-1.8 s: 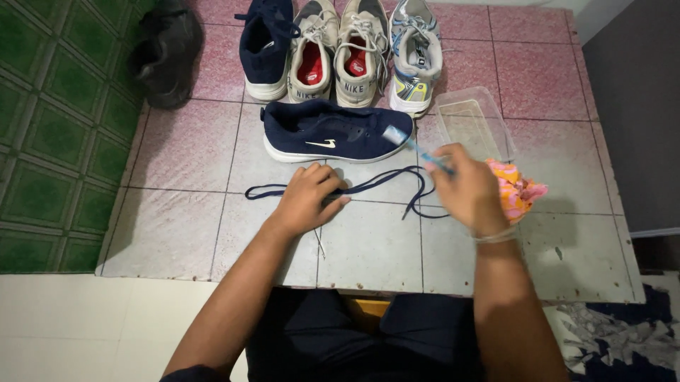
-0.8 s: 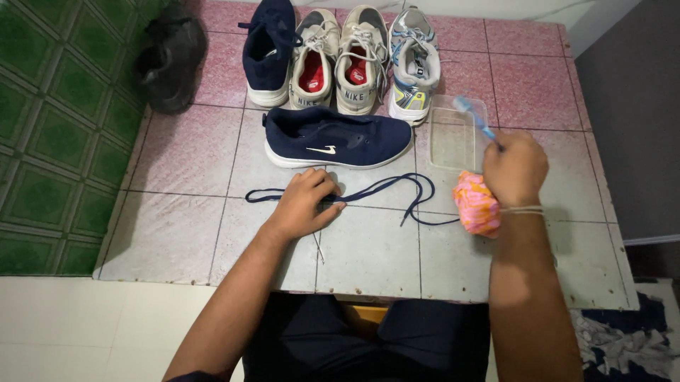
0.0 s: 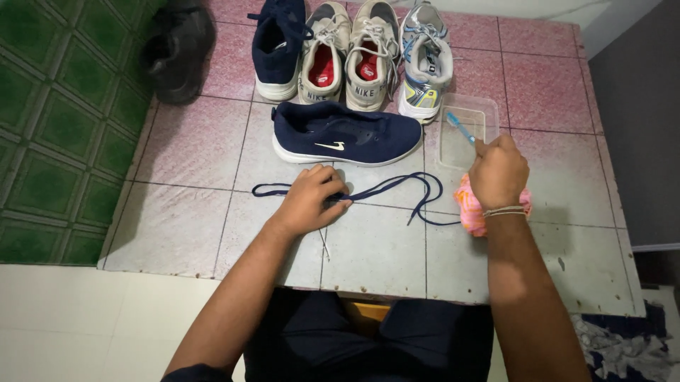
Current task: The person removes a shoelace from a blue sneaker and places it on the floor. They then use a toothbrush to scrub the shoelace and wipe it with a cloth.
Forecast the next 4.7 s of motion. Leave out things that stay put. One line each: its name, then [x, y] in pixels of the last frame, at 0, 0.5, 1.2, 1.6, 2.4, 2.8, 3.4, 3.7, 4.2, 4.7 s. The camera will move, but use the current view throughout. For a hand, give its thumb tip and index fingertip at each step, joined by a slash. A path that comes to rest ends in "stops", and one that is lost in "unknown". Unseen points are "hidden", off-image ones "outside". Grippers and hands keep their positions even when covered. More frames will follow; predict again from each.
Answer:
blue toothbrush: [474, 139] [449, 174] [401, 164] [418, 177] [345, 233] [362, 222] [352, 236] [378, 213] [361, 223] [352, 230]
left hand: [349, 204]/[346, 195] [281, 218]/[275, 187] [292, 213]/[292, 209] [307, 233]/[292, 198] [307, 227]/[304, 219] [307, 224]/[308, 221] [309, 224]/[312, 229] stops
right hand: [482, 153]/[474, 143] [457, 201]/[453, 202] [411, 179]/[397, 179] [419, 198]/[411, 191] [364, 251]/[347, 232] [384, 242]/[366, 224] [374, 254]/[353, 237] [397, 243]/[380, 218] [384, 248]/[364, 227] [377, 248]/[357, 233]

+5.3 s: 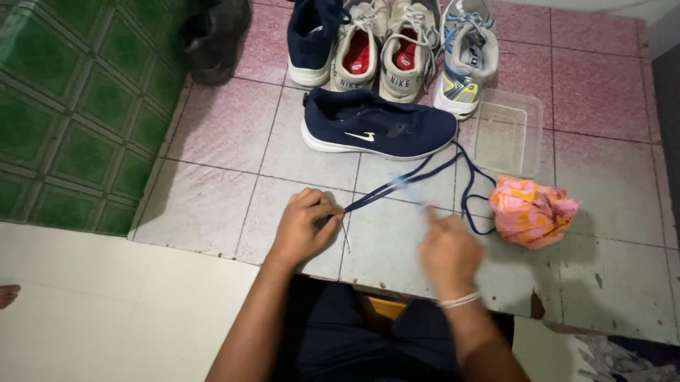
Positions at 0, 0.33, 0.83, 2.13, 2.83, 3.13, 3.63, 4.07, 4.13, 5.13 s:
blue toothbrush: [420, 201] [379, 222] [408, 203] [417, 191] [415, 193] [392, 206] [426, 186] [428, 184] [427, 183] [407, 196]
navy blue shoelace: [419, 176] [421, 176] [417, 174] [431, 167] stops
left hand: [342, 216]/[343, 216] [339, 216]/[340, 216] [338, 214]/[340, 214] [352, 207]/[341, 209] [353, 205]/[348, 206] [353, 205]/[349, 204] [354, 207]/[348, 209] [352, 213]/[341, 211] [354, 215]/[341, 211] [352, 209]/[345, 208]
right hand: [434, 233]/[425, 210] [404, 229]/[385, 222] [427, 225]/[411, 210] [438, 209]/[422, 197] [435, 209]/[419, 196] [421, 220]/[399, 207] [449, 209]/[433, 197] [451, 204]/[436, 194] [454, 203]/[432, 189] [436, 213]/[415, 201]

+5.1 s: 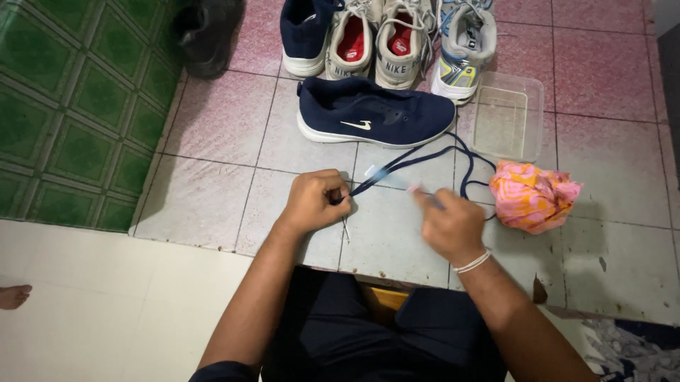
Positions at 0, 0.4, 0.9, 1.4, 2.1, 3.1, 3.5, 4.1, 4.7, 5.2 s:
blue toothbrush: [406, 186] [407, 189] [398, 197] [392, 196] [422, 174] [421, 174] [412, 182] [433, 164] [389, 176] [417, 150]
navy blue shoelace: [427, 157] [428, 158] [424, 161] [421, 161] [421, 163] [421, 162] [420, 160] [408, 166] [406, 158] [402, 169]
left hand: [350, 200]/[343, 199] [349, 201]/[340, 201] [357, 205]/[346, 187] [353, 195]/[347, 195] [346, 203]/[335, 200] [351, 194]/[346, 194] [349, 198]/[341, 199] [366, 196]/[355, 171] [369, 181]/[371, 174] [367, 191]/[364, 172]
right hand: [437, 202]/[414, 190] [438, 206]/[416, 197] [427, 206]/[405, 198] [426, 204]/[399, 197] [449, 192]/[428, 190] [447, 193]/[429, 184] [436, 197]/[421, 181] [449, 181]/[441, 167] [409, 178]/[394, 167] [431, 168]/[428, 153]

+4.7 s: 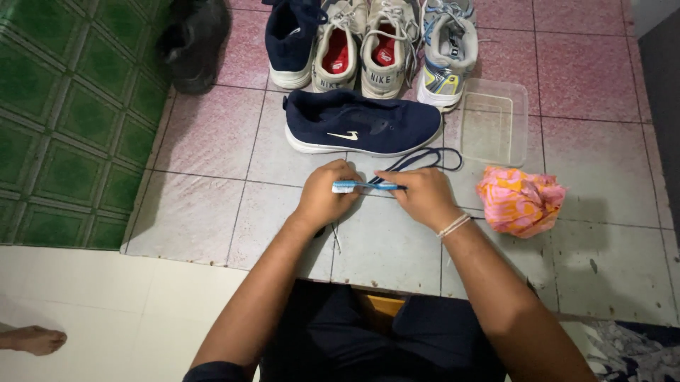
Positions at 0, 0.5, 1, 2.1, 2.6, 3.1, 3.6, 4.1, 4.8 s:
blue toothbrush: [377, 187] [403, 160] [380, 216] [395, 210] [407, 202] [394, 220] [392, 216] [398, 205] [397, 211]
left hand: [357, 192]/[359, 185] [356, 202]/[351, 183] [345, 203]/[344, 200] [348, 208]/[348, 206] [346, 209]/[345, 209] [353, 207]/[349, 203] [353, 211]/[347, 208] stops
right hand: [396, 188]/[382, 178] [417, 178]/[414, 163] [404, 230]/[385, 225] [421, 225]/[397, 219] [432, 218]/[412, 212] [421, 226]/[400, 225] [421, 223]/[400, 222] [425, 220]/[404, 217] [424, 220]/[404, 222]

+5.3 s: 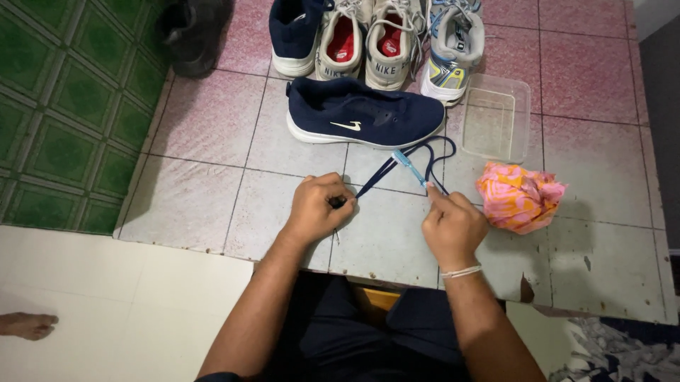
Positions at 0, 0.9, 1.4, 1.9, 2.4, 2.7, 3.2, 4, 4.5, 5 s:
blue toothbrush: [421, 178] [391, 205] [420, 179] [403, 199] [399, 203] [395, 208] [415, 184] [417, 181] [401, 205] [409, 193]
right hand: [442, 196]/[426, 188] [419, 215]/[402, 212] [442, 196]/[427, 194] [426, 212]/[408, 208] [426, 217]/[406, 214] [423, 219]/[405, 218] [435, 202]/[421, 198] [439, 199]/[426, 203] [425, 211]/[418, 225] [429, 207]/[421, 214]

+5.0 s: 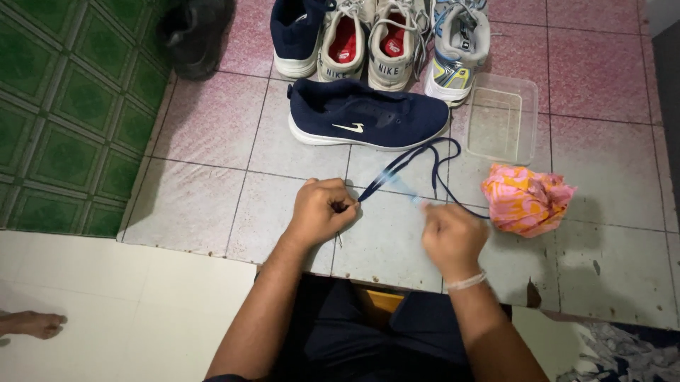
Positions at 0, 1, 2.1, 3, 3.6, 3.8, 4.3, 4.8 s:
blue toothbrush: [413, 195] [407, 203] [408, 204] [410, 199] [409, 202] [430, 183] [410, 196] [403, 207]
right hand: [433, 209]/[425, 216] [426, 209]/[423, 221] [423, 204]/[425, 218] [425, 205]/[426, 219] [425, 205]/[427, 219] [440, 192]/[443, 203] [426, 204]/[428, 219] [418, 208]/[420, 221]

